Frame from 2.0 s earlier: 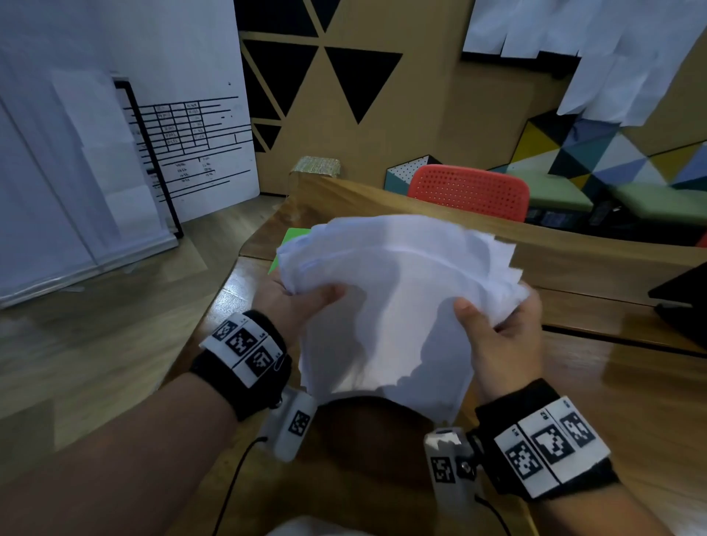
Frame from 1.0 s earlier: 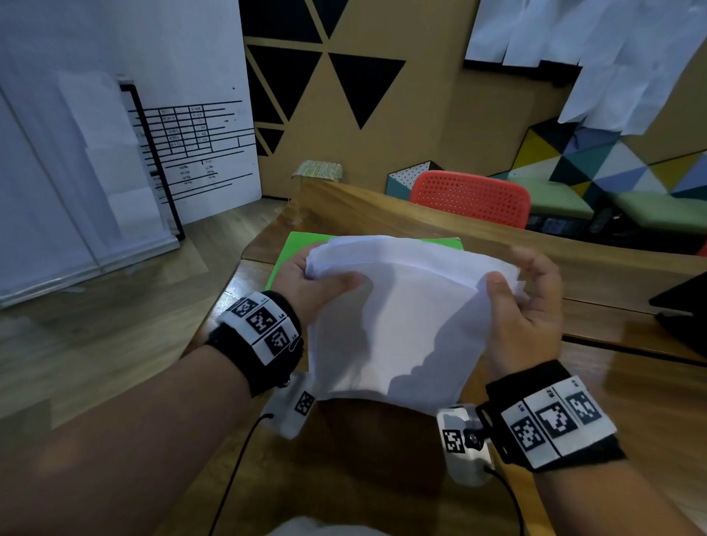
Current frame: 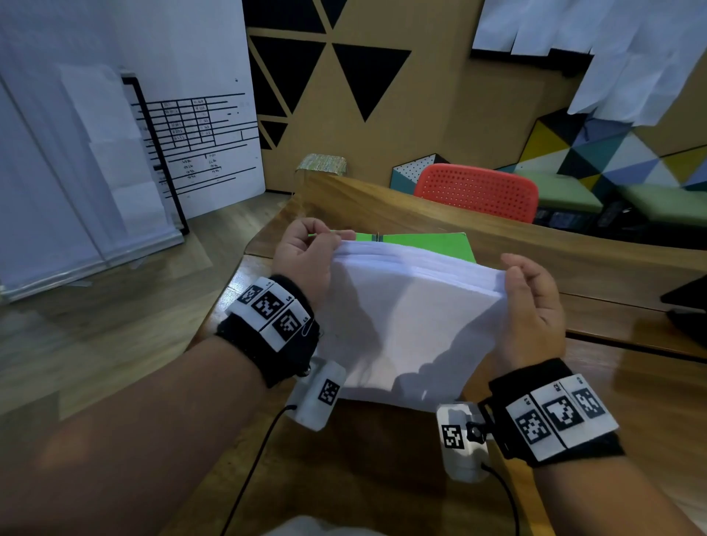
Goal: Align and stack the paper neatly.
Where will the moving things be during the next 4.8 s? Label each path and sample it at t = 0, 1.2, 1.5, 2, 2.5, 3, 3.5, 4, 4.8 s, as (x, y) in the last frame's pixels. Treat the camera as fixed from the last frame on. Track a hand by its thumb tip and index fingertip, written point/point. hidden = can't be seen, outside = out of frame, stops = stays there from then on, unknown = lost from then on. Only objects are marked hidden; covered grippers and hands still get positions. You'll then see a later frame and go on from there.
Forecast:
stack of white paper: (407, 325) (400, 329) (403, 338) (401, 338) (398, 332) (396, 332) (405, 328) (405, 340) (393, 343)
left hand: (337, 236)/(333, 236) (374, 270)/(360, 278) (369, 275)/(351, 266) (379, 284)/(361, 280) (360, 283)/(347, 283) (360, 264)/(346, 252) (370, 300)/(361, 310) (397, 324)/(377, 313) (328, 316)/(328, 319)
right hand: (510, 262)/(503, 255) (441, 298)/(460, 287) (467, 283)/(476, 285) (437, 307)/(458, 296) (437, 305)/(458, 293) (469, 277)/(479, 277) (441, 298)/(466, 288) (424, 290)/(435, 299) (460, 333)/(469, 337)

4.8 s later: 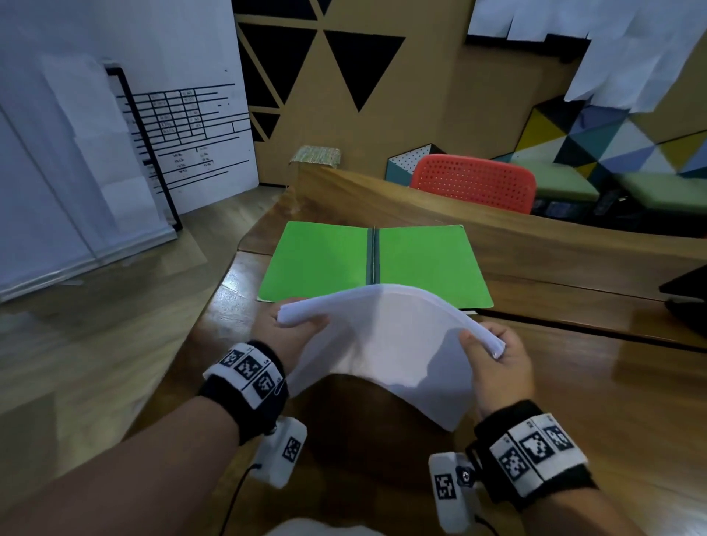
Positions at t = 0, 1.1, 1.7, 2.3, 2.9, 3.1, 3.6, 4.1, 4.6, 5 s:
stack of white paper: (391, 343) (388, 345) (387, 343) (385, 342) (384, 344) (385, 344) (385, 337) (384, 342) (392, 334) (401, 301)
left hand: (323, 316)/(324, 319) (323, 298)/(312, 294) (296, 288)/(306, 295) (309, 287)/(300, 281) (309, 293)/(298, 285) (306, 287)/(300, 275) (336, 312)/(315, 298) (332, 325)/(312, 308) (396, 300)/(385, 297) (348, 272)/(342, 287)
right hand: (459, 330)/(469, 335) (459, 317)/(482, 309) (481, 298)/(470, 310) (493, 289)/(478, 302) (465, 317)/(473, 317) (466, 307)/(480, 308) (455, 333)/(458, 316) (442, 330)/(449, 318) (414, 296)/(418, 302) (478, 288)/(478, 272)

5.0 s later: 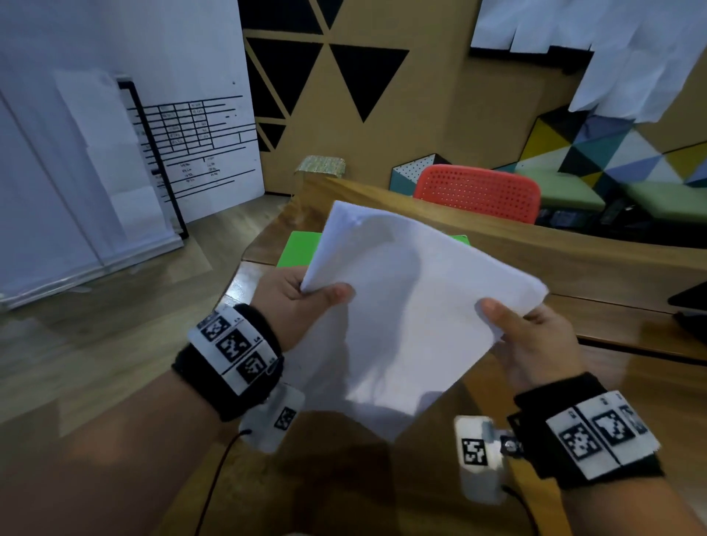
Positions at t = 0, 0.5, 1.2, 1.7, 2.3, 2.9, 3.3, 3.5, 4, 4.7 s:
stack of white paper: (402, 315) (405, 343) (405, 339) (406, 330) (405, 327) (407, 350) (393, 352) (391, 352) (390, 348) (386, 358)
left hand: (350, 286)/(344, 300) (368, 286)/(370, 260) (357, 287)/(363, 289) (359, 303)/(354, 316) (356, 293)/(353, 308) (326, 337)/(309, 323) (327, 323)/(315, 327) (313, 307)/(312, 312) (339, 313)/(323, 314) (344, 314)/(279, 256)
right hand: (480, 304)/(480, 286) (468, 297)/(490, 275) (463, 297)/(481, 301) (441, 318)/(455, 310) (442, 313)/(509, 263) (481, 285)/(487, 291) (463, 340)/(475, 350) (482, 330)/(485, 346) (448, 336)/(467, 330) (435, 337)/(445, 340)

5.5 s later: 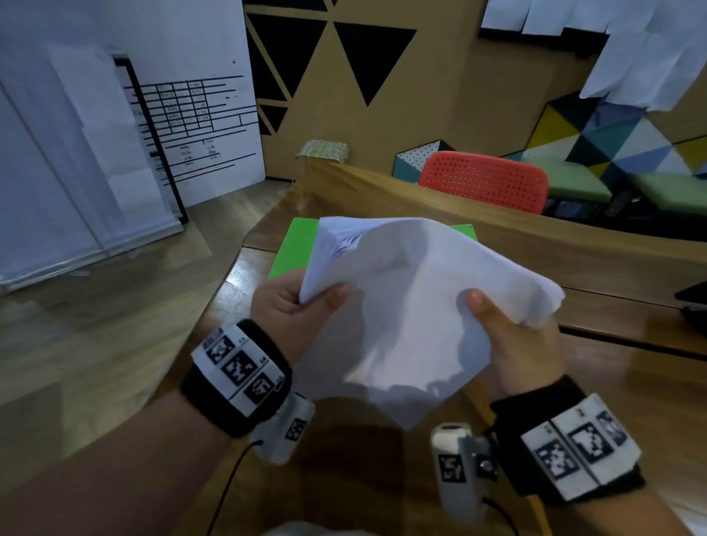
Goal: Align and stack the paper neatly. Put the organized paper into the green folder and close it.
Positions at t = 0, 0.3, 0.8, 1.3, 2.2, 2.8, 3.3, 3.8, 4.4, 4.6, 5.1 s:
stack of white paper: (409, 315) (400, 335) (407, 326) (402, 328) (404, 321) (401, 271) (410, 252) (420, 252) (409, 344) (401, 378) (395, 400)
green folder: (296, 248) (296, 248) (296, 248) (296, 248) (296, 248) (296, 248) (336, 243) (340, 237) (324, 313) (312, 353) (289, 396)
left hand: (348, 286)/(339, 299) (353, 289)/(352, 272) (358, 282)/(363, 295) (358, 283)/(355, 303) (360, 327)/(349, 328) (365, 247)/(357, 253) (313, 279)/(278, 270) (300, 258)/(283, 239) (312, 250)/(316, 231) (309, 286)/(324, 255) (292, 308)/(312, 267)
right hand: (467, 296)/(475, 269) (443, 303)/(465, 294) (456, 280)/(471, 283) (437, 306)/(453, 302) (429, 322)/(450, 304) (436, 299)/(436, 277) (437, 269)/(437, 254) (447, 271)/(446, 258) (449, 361)/(450, 350) (445, 401)/(444, 388) (437, 424)/(441, 409)

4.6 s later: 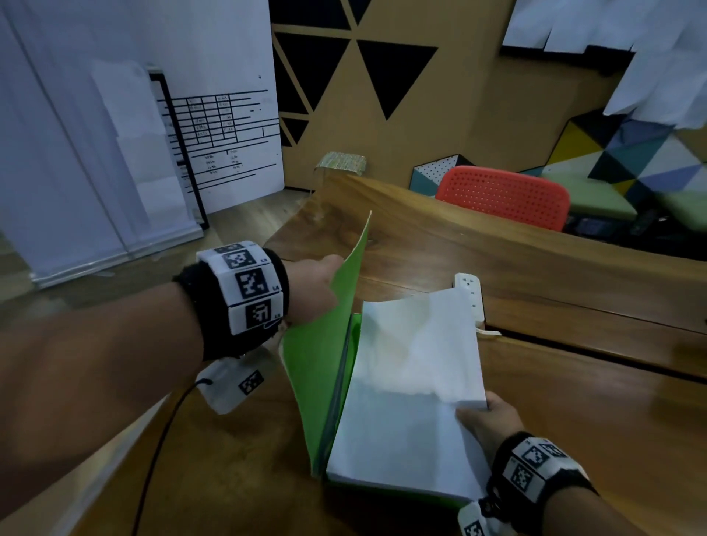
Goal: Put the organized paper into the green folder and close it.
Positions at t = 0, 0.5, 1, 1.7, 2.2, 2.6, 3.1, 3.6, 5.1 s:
stack of white paper: (413, 393) (407, 416) (400, 426) (402, 425) (400, 428) (398, 427) (400, 427) (403, 429) hidden
green folder: (331, 365) (308, 407) (307, 406) (343, 416) (357, 422) (362, 419) (359, 405) (357, 405) (422, 426)
left hand: (327, 297)/(342, 267) (309, 318)/(330, 278) (327, 329)/(349, 290) (343, 333)/(363, 291) (349, 334)/(366, 294) (351, 334)/(368, 295) (352, 331)/(369, 296) (356, 337)/(375, 301) (343, 418)/(338, 411)
right hand: (458, 420)/(458, 406) (449, 443)/(453, 427) (446, 444)/(451, 435) (447, 439)/(450, 433) (446, 434)/(455, 438) (444, 427)/(458, 438) (455, 435)/(473, 446) (471, 433)/(478, 443) (486, 466)/(493, 457)

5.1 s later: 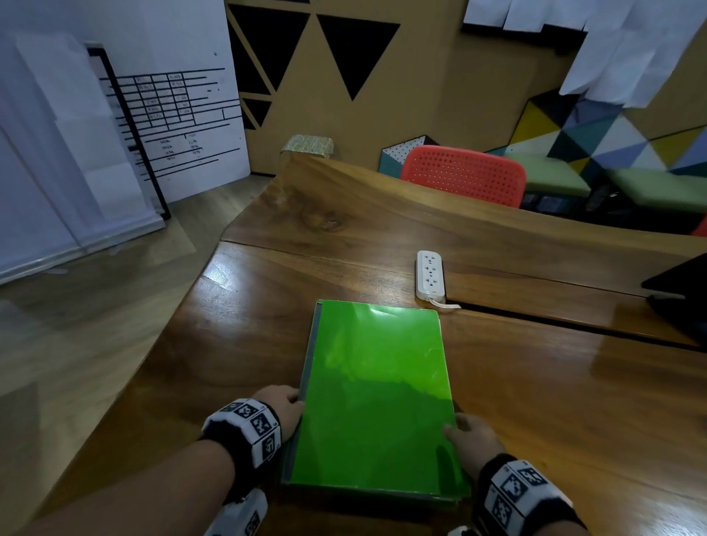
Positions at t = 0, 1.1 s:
green folder: (376, 396) (397, 374)
left hand: (305, 396)/(302, 390) (332, 373)/(322, 362)
right hand: (443, 429)/(451, 421) (466, 409)/(467, 404)

